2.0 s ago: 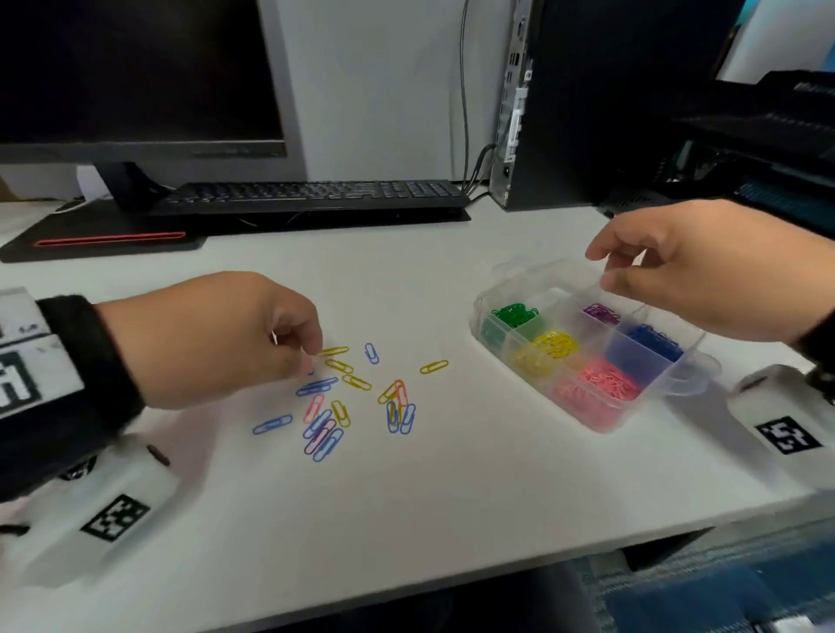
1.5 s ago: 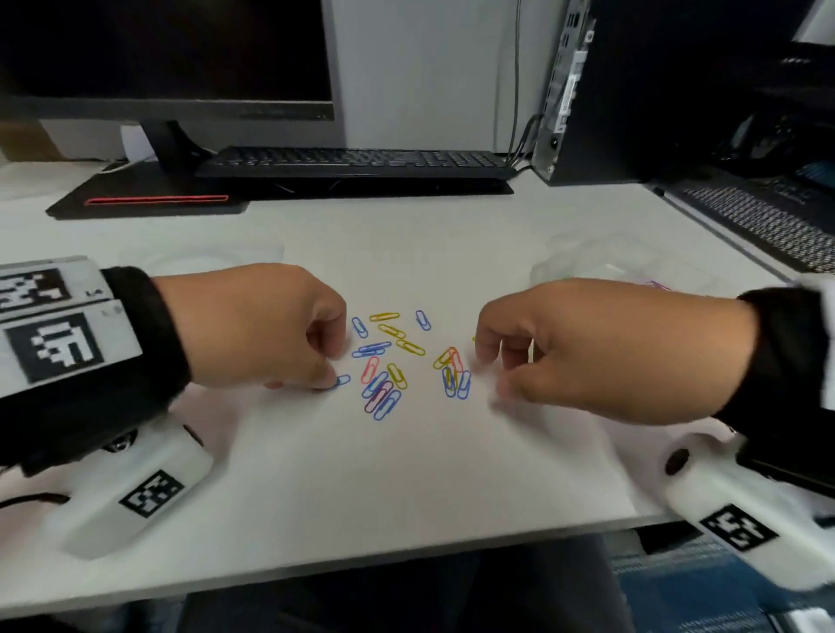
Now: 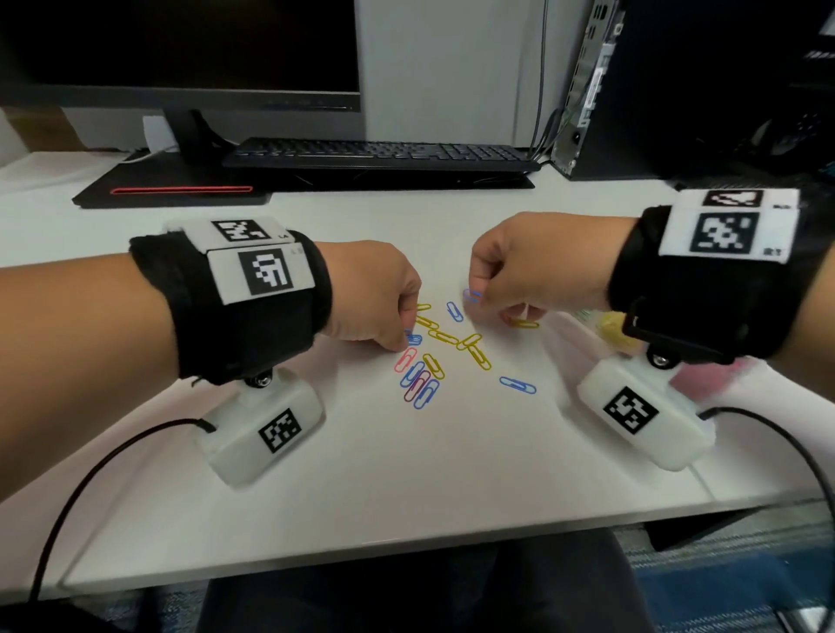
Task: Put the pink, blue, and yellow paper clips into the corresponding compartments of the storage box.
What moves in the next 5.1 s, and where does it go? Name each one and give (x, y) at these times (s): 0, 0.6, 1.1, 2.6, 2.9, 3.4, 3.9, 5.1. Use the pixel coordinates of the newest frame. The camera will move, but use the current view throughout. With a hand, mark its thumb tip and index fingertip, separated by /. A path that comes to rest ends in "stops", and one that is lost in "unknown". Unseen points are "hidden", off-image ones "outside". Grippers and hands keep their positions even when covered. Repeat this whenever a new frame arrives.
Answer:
blue paper clip: (454, 312) (454, 312) (439, 306) (629, 202) (708, 250) hidden hidden hidden
blue paper clip: (472, 296) (461, 298) (452, 300) hidden hidden hidden hidden hidden
blue paper clip: (412, 338) (391, 322) (390, 315) (411, 330) (416, 336) (416, 338) (421, 342) hidden
left hand: (408, 339)/(405, 331) (384, 325)/(388, 309) (379, 316)/(391, 303) (404, 333)/(409, 324) (403, 335)/(408, 329) (396, 346)/(415, 335) (409, 341)/(414, 333) (719, 262)/(719, 254)
right hand: (482, 300)/(481, 303) (438, 305)/(452, 287) (458, 302)/(458, 289) (637, 208)/(651, 191) (729, 255)/(744, 237) (798, 272)/(783, 270) (534, 379)/(538, 365) (783, 260)/(774, 253)

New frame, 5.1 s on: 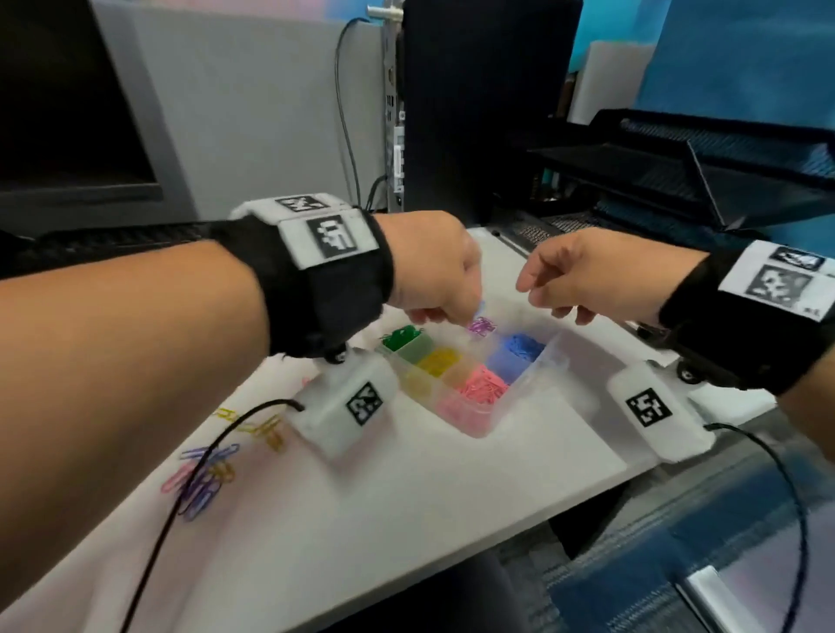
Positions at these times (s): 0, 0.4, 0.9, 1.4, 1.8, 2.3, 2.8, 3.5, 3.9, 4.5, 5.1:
blue paper clip: (198, 453) (198, 453) (198, 453) (198, 453) (198, 453) (224, 447) (253, 442) (220, 448) (220, 448) hidden hidden
blue paper clip: (202, 501) (202, 501) (202, 501) (202, 501) (202, 501) (202, 501) (202, 501) (204, 506) (193, 508) (209, 500) (225, 492)
blue paper clip: hidden hidden (229, 451) (222, 453) (227, 454) (234, 455) (243, 461) (220, 467) (255, 454) (252, 460) (288, 468)
yellow paper clip: (223, 471) (223, 471) (223, 471) (223, 471) (245, 483) (257, 484) stops
left hand: (467, 314)/(466, 307) (459, 287)/(470, 289) (195, 451)/(184, 446) (205, 462)/(158, 447) (215, 457)/(157, 453) (241, 424)/(188, 419) (255, 445)/(197, 426) (229, 476)/(164, 457) (229, 484)/(193, 469) (184, 524)/(164, 517) (241, 476)/(244, 454)
right hand: (531, 299)/(523, 295) (552, 276)/(545, 274) (291, 423)/(289, 422) (252, 437)/(217, 443) (247, 469)/(245, 483) (275, 443)/(263, 456) (301, 423)/(246, 433) (248, 474)/(251, 472) (249, 449)/(235, 434) (263, 450)/(245, 453) (293, 453)/(278, 461)

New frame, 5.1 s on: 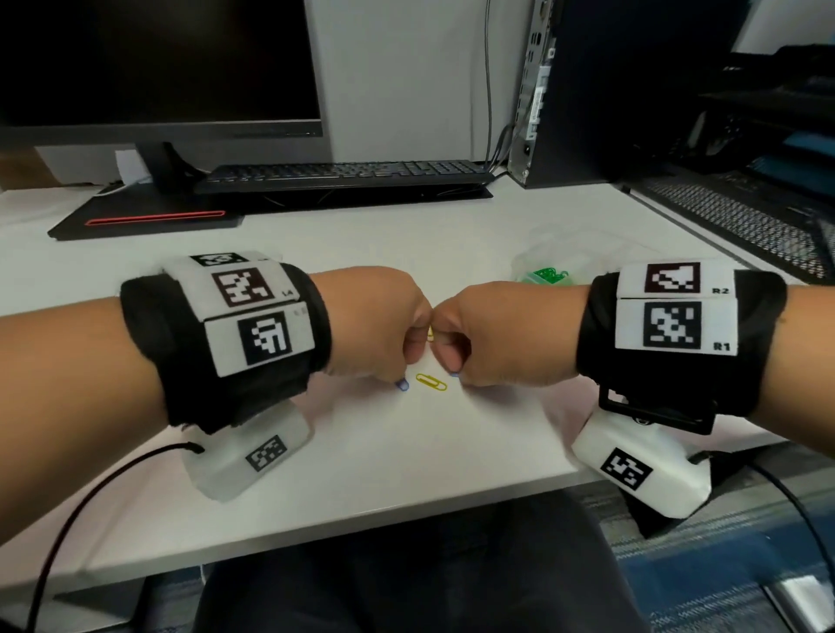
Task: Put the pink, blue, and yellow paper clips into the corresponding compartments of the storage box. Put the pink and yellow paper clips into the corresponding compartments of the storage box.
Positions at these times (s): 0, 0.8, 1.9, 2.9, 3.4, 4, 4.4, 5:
pink paper clip: (348, 359) (348, 359) (348, 359) (348, 359) (348, 359) (348, 359) (365, 344) (388, 319)
pink paper clip: (454, 308) (454, 308) (454, 308) (454, 308) (454, 308) (454, 308) (436, 304) (410, 322)
blue paper clip: (455, 373) (496, 388) hidden hidden hidden hidden hidden hidden
yellow paper clip: hidden (478, 316) hidden hidden (449, 342) (447, 358) stops
bunch of yellow paper clips: (424, 331) (424, 331) (424, 331) (424, 331) (431, 361) (433, 389) stops
left hand: (414, 374)/(415, 357) (402, 392)/(393, 379) (653, 241)/(657, 228) (370, 320)/(402, 322) (370, 309)/(412, 306) (351, 326)/(341, 330) (360, 350)/(357, 342) (388, 321)/(399, 305)
right hand: (461, 362)/(450, 365) (500, 383)/(508, 375) (730, 214)/(729, 214) (468, 369)/(492, 352) (466, 345)/(461, 352) (463, 376)/(478, 381) (461, 330)/(465, 346) (468, 339)/(464, 357)

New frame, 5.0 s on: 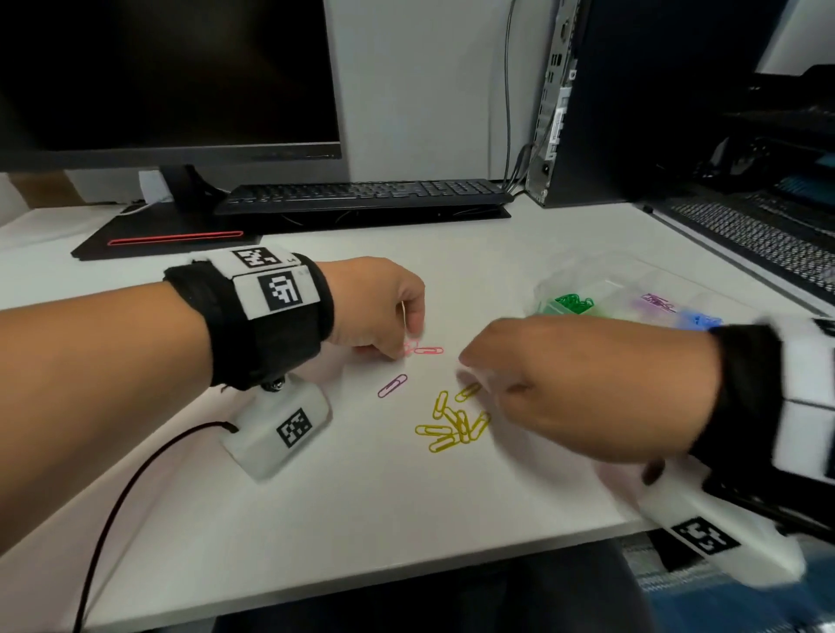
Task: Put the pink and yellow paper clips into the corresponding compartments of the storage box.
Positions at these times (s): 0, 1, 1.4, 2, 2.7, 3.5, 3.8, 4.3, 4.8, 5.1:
pink paper clip: (407, 350) (662, 270) hidden hidden hidden hidden hidden hidden hidden hidden
yellow paper clip: (467, 392) (467, 392) (467, 392) (467, 392) (477, 399) (489, 409) (635, 242) hidden hidden hidden
left hand: (405, 349)/(418, 333) (630, 279)/(639, 264) (539, 286)/(552, 284) (455, 434)/(437, 398) (448, 408)/(444, 402) (443, 434)/(442, 413) (442, 429)/(440, 411) (587, 282)/(607, 266) (482, 331)/(483, 331) (439, 428)/(422, 407)
right hand: (492, 377)/(487, 394) (655, 464)/(607, 432) (668, 467)/(623, 434) (469, 436)/(454, 371) (469, 400)/(469, 395) (491, 396)/(484, 397) (642, 254)/(639, 244) (648, 273)/(646, 265) (645, 327)/(629, 324) (472, 425)/(465, 385)

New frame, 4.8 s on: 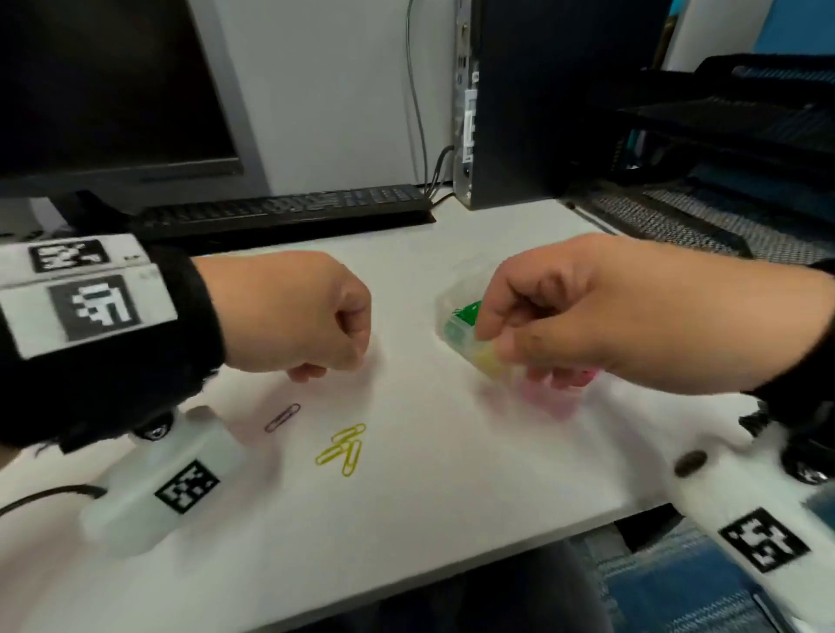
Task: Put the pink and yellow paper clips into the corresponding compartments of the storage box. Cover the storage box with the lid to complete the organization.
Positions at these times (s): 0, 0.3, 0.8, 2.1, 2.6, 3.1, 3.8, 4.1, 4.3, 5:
clear compartment storage box: (502, 333) (502, 333) (502, 333) (502, 333) (502, 333) (462, 361) (297, 372) (258, 392) stops
clear plastic lid with handle: (102, 336) (102, 336) (102, 336) (102, 336) (102, 336) (107, 344) (115, 355) (90, 363) (46, 295) (253, 243)
purple paper clip: (282, 418) hidden hidden (305, 398) (326, 397) hidden hidden hidden hidden hidden
bunch of yellow paper clips: (343, 449) (343, 449) (342, 444) (522, 310) hidden hidden hidden hidden hidden hidden
left hand: (361, 356)/(361, 356) (320, 465)/(303, 443) (329, 444)/(322, 440) (301, 408)/(286, 407) (316, 400)/(313, 395) (472, 278)/(476, 269) (117, 412)/(83, 416) outside outside (70, 202)/(99, 220)
right hand: (496, 348)/(484, 344) (347, 460)/(346, 415) (344, 446)/(348, 433) (527, 306)/(520, 302) (624, 298)/(622, 286) (542, 330)/(546, 321) (362, 371)/(377, 346) (323, 352)/(334, 323) (275, 274)/(287, 239) (317, 198)/(299, 182)

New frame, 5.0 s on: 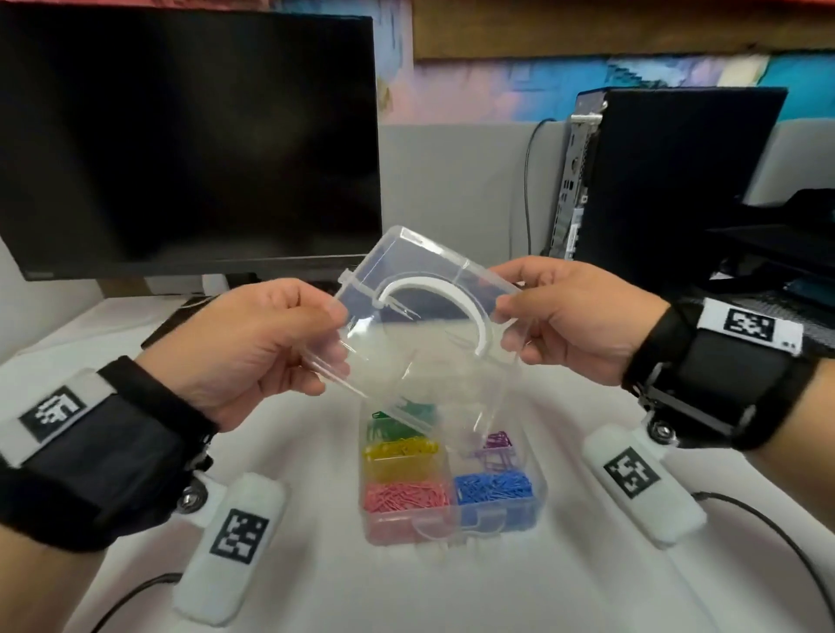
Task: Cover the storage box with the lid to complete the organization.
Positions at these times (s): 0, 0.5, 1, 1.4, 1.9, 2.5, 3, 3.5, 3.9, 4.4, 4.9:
clear plastic lid with handle: (420, 333) (446, 363) (449, 380) (447, 431) (443, 427) (451, 433) (448, 444) stops
left hand: (349, 309)/(348, 317) (372, 369)/(365, 364) (392, 315)/(392, 325) (414, 362)/(416, 373) (422, 349)/(413, 359) (401, 371)/(399, 382) (424, 388)/(409, 393) (424, 386)/(395, 397) (424, 392)/(431, 391) (436, 379)/(438, 383) (442, 374)/(437, 381)
right hand: (497, 309)/(481, 294) (513, 302)/(508, 290) (520, 364)/(518, 354) (527, 440)/(509, 399) (517, 495)/(477, 415) (521, 486)/(487, 425) (523, 561)/(499, 471) (510, 557)/(509, 474) (498, 521)/(515, 498) (507, 521)/(509, 495) (530, 539)/(503, 488)

